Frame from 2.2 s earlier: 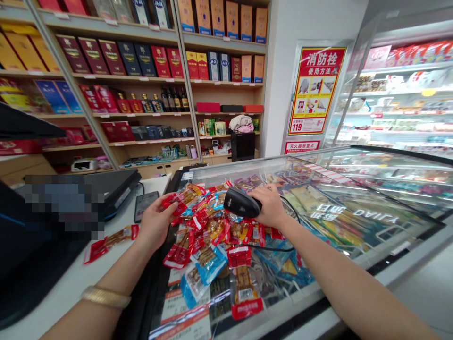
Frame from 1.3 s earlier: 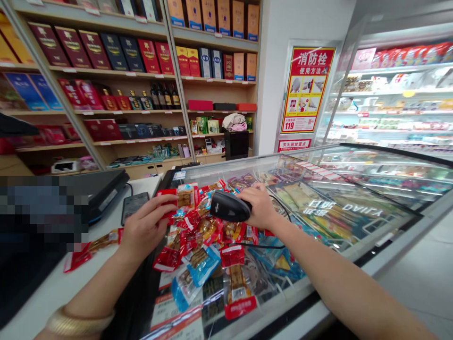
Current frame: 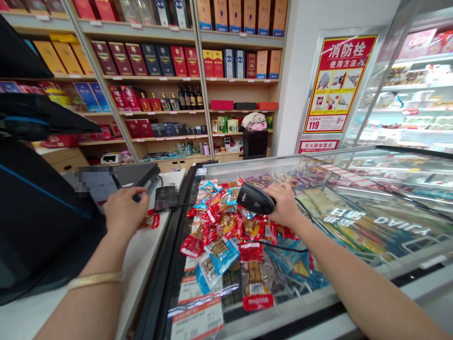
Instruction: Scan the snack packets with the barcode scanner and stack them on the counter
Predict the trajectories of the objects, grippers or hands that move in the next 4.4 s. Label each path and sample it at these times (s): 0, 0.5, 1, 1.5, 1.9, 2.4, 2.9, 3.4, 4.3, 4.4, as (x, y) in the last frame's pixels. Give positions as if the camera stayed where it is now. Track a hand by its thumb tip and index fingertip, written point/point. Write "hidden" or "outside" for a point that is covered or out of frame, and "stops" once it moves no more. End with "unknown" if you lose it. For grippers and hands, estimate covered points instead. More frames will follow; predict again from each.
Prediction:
red snack packet: hidden (215, 215) (208, 202) (198, 194) (199, 195) (147, 206) (137, 220) stops
red snack packet: hidden hidden hidden hidden hidden hidden hidden (216, 217) (199, 196) (199, 199)
left hand: (151, 193)/(149, 196) (219, 219)/(224, 204) (202, 206)/(208, 197) (187, 201)/(194, 187) (188, 201)/(196, 188) (145, 201)/(136, 197) (189, 199)/(189, 190) (211, 224)/(228, 206) (206, 200)/(205, 197) (205, 203)/(202, 196)
right hand: (260, 206)/(258, 198) (259, 206)/(258, 198) (259, 204)/(258, 196) (253, 214)/(252, 204) (253, 214)/(253, 205) (258, 209)/(255, 202) stops

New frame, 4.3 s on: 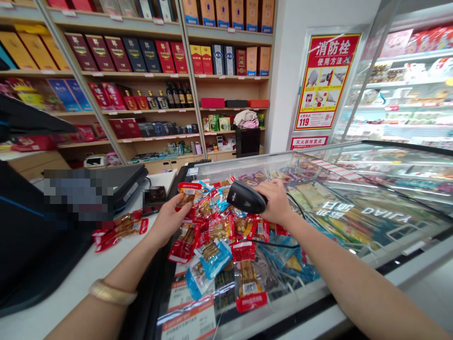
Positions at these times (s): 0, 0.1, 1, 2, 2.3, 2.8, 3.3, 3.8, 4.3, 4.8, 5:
black barcode scanner: (246, 198) (245, 202) (240, 206) (244, 201) (243, 203) (237, 216) (236, 217) (238, 215) (240, 210) stops
red snack packet: (188, 198) (187, 201) (193, 202) (116, 228) (116, 228) (116, 228) (116, 228) hidden hidden hidden hidden
red snack packet: (184, 243) (184, 243) (184, 243) (185, 242) (183, 238) (186, 213) (187, 213) (152, 203) (123, 230) stops
red snack packet: hidden hidden hidden (212, 232) (212, 232) (212, 232) (212, 232) (212, 232) (212, 232) (211, 233) (200, 217)
left hand: (196, 202)/(195, 198) (195, 204)/(192, 198) (190, 203)/(190, 201) (188, 224)/(181, 229) (187, 227)/(177, 233) (186, 205)/(185, 207) (186, 205)/(187, 208) (144, 197)/(146, 199) (136, 196)/(136, 189) (205, 225)/(196, 232) (194, 205)/(188, 213)
right hand: (250, 204)/(249, 196) (249, 206)/(247, 197) (248, 209)/(245, 203) (251, 205)/(247, 198) (250, 206)/(247, 200) (244, 217)/(240, 210) (246, 221)/(239, 213) (244, 216)/(241, 209) (246, 211)/(243, 205) stops

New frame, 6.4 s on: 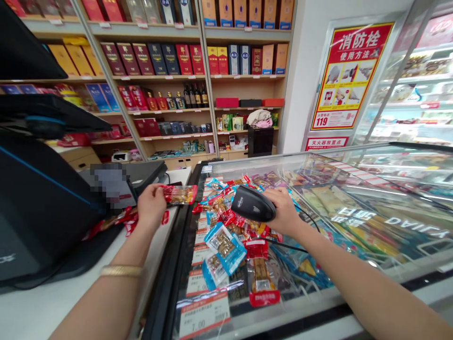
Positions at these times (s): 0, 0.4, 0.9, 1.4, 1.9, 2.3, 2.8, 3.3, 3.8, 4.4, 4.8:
black barcode scanner: (253, 204) (255, 198) (256, 198) (256, 198) (256, 198) (254, 201) (253, 202) (253, 203) (254, 203) (245, 221) (248, 216)
red snack packet: (178, 195) (149, 216) (149, 216) (149, 216) hidden hidden hidden hidden hidden hidden hidden
blue snack packet: (225, 246) (225, 246) (228, 244) (216, 201) (193, 196) (204, 207) (203, 200) (202, 190) (178, 207) (196, 218) (189, 218)
left hand: (162, 189)/(165, 189) (113, 191)/(100, 187) (218, 231)/(213, 234) (206, 198)/(200, 201) (186, 184)/(190, 189) (204, 205)/(202, 187) (198, 199)/(196, 185) (191, 193)/(190, 179) (186, 192)/(181, 188) (207, 207)/(203, 203) (203, 198)/(200, 201)
right hand: (252, 214)/(254, 205) (255, 210)/(258, 201) (257, 208)/(258, 200) (257, 208)/(258, 198) (257, 208)/(258, 198) (255, 210)/(256, 200) (255, 211)/(255, 201) (254, 210)/(255, 202) (255, 212)/(256, 202) (252, 228)/(247, 217) (250, 224)/(249, 213)

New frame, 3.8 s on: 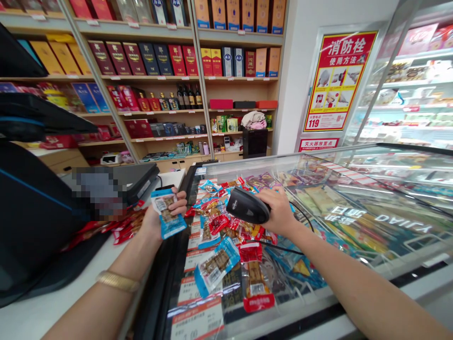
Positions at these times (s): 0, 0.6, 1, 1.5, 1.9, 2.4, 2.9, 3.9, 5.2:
black barcode scanner: (248, 206) (239, 224) (242, 220) (248, 206) (247, 205) (248, 204) (243, 208) (245, 208) (246, 206)
blue snack packet: (168, 212) (185, 225) (179, 225) (93, 268) stops
red snack packet: hidden hidden hidden hidden (218, 214) (196, 194) (190, 194) (153, 196) (102, 254)
left hand: (178, 196)/(173, 192) (200, 211)/(195, 207) (196, 202)/(193, 205) (134, 195)/(127, 197) (203, 223)/(220, 210) (203, 205)/(200, 199) (198, 196)/(192, 194) (156, 199)/(155, 189) unknown
right hand: (249, 215)/(250, 204) (246, 231)/(241, 220) (244, 228)/(243, 216) (251, 215)/(250, 205) (250, 213)/(250, 204) (250, 212)/(250, 202) (245, 220)/(246, 206) (250, 216)/(248, 207) (251, 214)/(249, 206)

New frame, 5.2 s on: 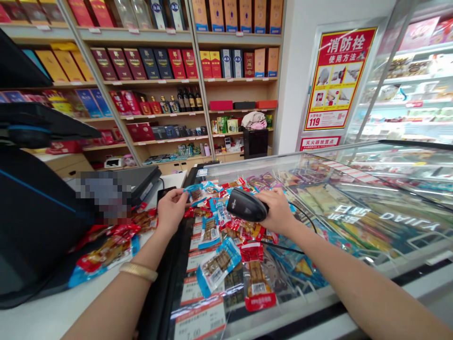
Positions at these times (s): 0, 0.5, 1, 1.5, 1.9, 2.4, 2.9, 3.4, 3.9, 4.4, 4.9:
black barcode scanner: (247, 206) (245, 209) (242, 217) (244, 213) stops
blue snack packet: hidden (190, 195) (196, 200) (163, 196) (95, 244) stops
red snack packet: hidden hidden hidden hidden hidden hidden hidden (206, 220) (203, 213) (196, 199) (195, 203)

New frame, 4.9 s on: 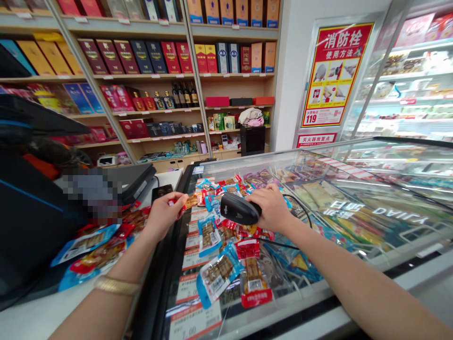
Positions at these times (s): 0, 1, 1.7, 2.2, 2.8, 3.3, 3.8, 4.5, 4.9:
black barcode scanner: (240, 210) (241, 207) (241, 207) (237, 219) (238, 218) (241, 213) (245, 200) (245, 201) (242, 206)
red snack packet: (190, 201) (135, 199) hidden hidden hidden hidden hidden hidden hidden
blue snack packet: (209, 235) (209, 235) (198, 220) (185, 207) (181, 206) (48, 246) (65, 238) stops
blue snack packet: hidden hidden (206, 186) (206, 186) (206, 186) (206, 186) (206, 186) (174, 195) (168, 199)
left hand: (192, 196)/(188, 202) (147, 194)/(150, 190) (205, 216)/(196, 208) (191, 197)/(183, 196) (189, 196)/(183, 194) (114, 196)/(96, 194) (204, 204)/(205, 197) (172, 188)/(167, 180) (170, 196)/(172, 186)
right hand: (248, 214)/(245, 207) (248, 212)/(246, 204) (248, 212)/(246, 203) (245, 224)/(240, 214) (244, 225)/(242, 213) (248, 217)/(244, 209) (248, 209)/(249, 199) (248, 209)/(248, 200) (246, 212)/(245, 203)

